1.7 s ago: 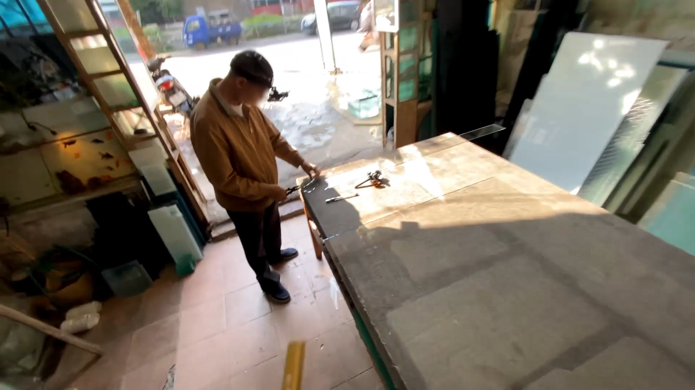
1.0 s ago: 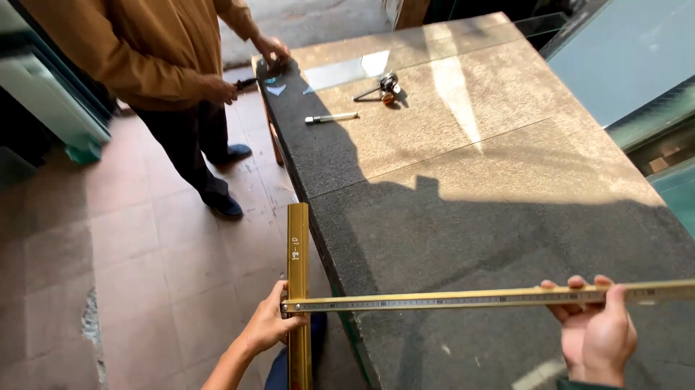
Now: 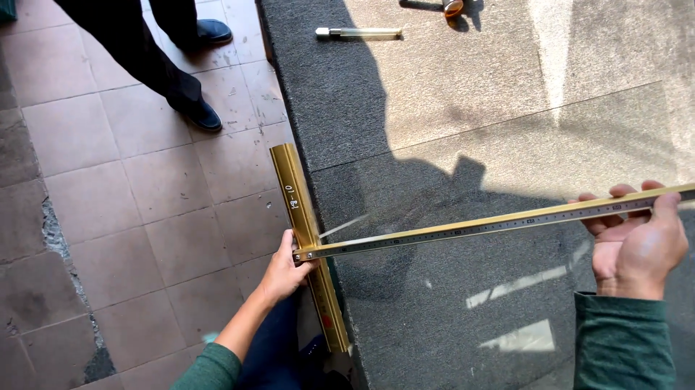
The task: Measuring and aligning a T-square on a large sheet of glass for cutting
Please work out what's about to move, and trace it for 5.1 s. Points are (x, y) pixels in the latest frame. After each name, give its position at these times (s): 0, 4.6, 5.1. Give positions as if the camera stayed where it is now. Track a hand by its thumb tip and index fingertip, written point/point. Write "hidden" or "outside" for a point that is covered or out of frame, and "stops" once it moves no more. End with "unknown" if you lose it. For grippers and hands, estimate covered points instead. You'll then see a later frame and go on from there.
gold T-square glass cutter: (510, 221) outside outside
right hand: (673, 198)/(644, 188) outside unknown

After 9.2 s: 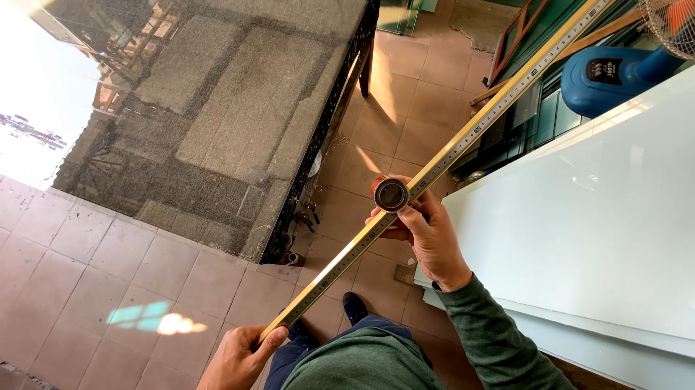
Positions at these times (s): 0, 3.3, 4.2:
gold T-square glass cutter: (369, 233) hidden outside

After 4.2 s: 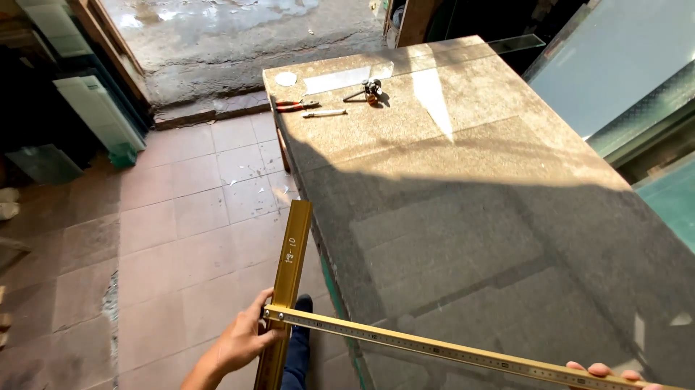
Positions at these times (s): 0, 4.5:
gold T-square glass cutter: (478, 359) outside
right hand: outside/(644, 380) outside

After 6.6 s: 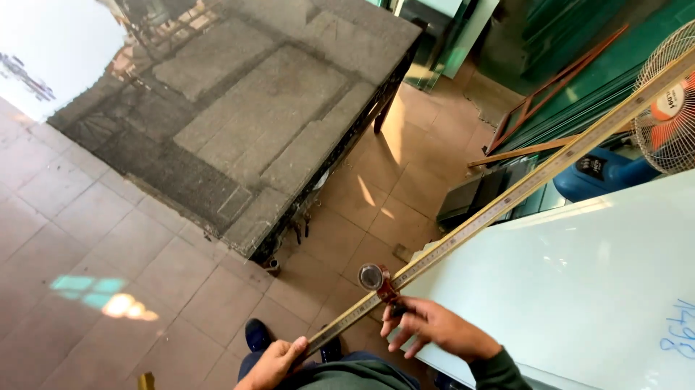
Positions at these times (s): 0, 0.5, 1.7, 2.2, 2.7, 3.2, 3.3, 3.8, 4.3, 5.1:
gold T-square glass cutter: (396, 284) (381, 272) (354, 274) (394, 262) (394, 259) (393, 256) (394, 254) (382, 253) (382, 258) (342, 274)
left hand: (306, 339)/(287, 367) (302, 335)/(272, 363) (260, 349)/(223, 389) (251, 358)/outside (248, 355)/(207, 387) (248, 353)/(210, 387) (248, 352)/(211, 387) (246, 350)/(208, 385) (255, 346)/(215, 378) (304, 304)/(282, 328)
right hand: (394, 313)/(382, 312) (409, 282)/(424, 295) (382, 260)/(369, 234) (444, 240)/(430, 214) (442, 238)/(424, 221) (446, 234)/(432, 211) (451, 236)/(435, 210) (436, 252)/(426, 263) (437, 246)/(427, 272) (383, 241)/(362, 252)

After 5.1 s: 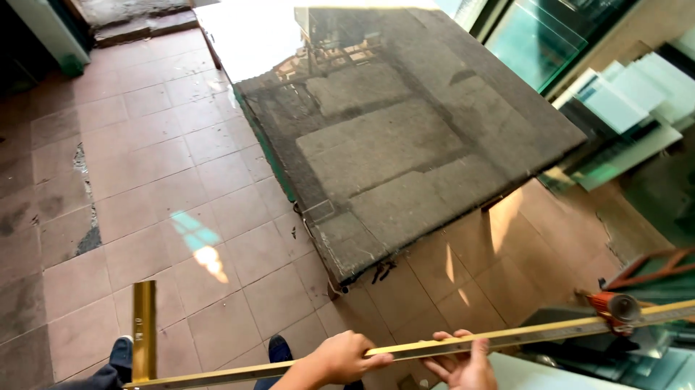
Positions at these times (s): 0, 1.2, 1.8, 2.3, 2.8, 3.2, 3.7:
gold T-square glass cutter: (434, 348) hidden hidden (269, 11) outside outside outside

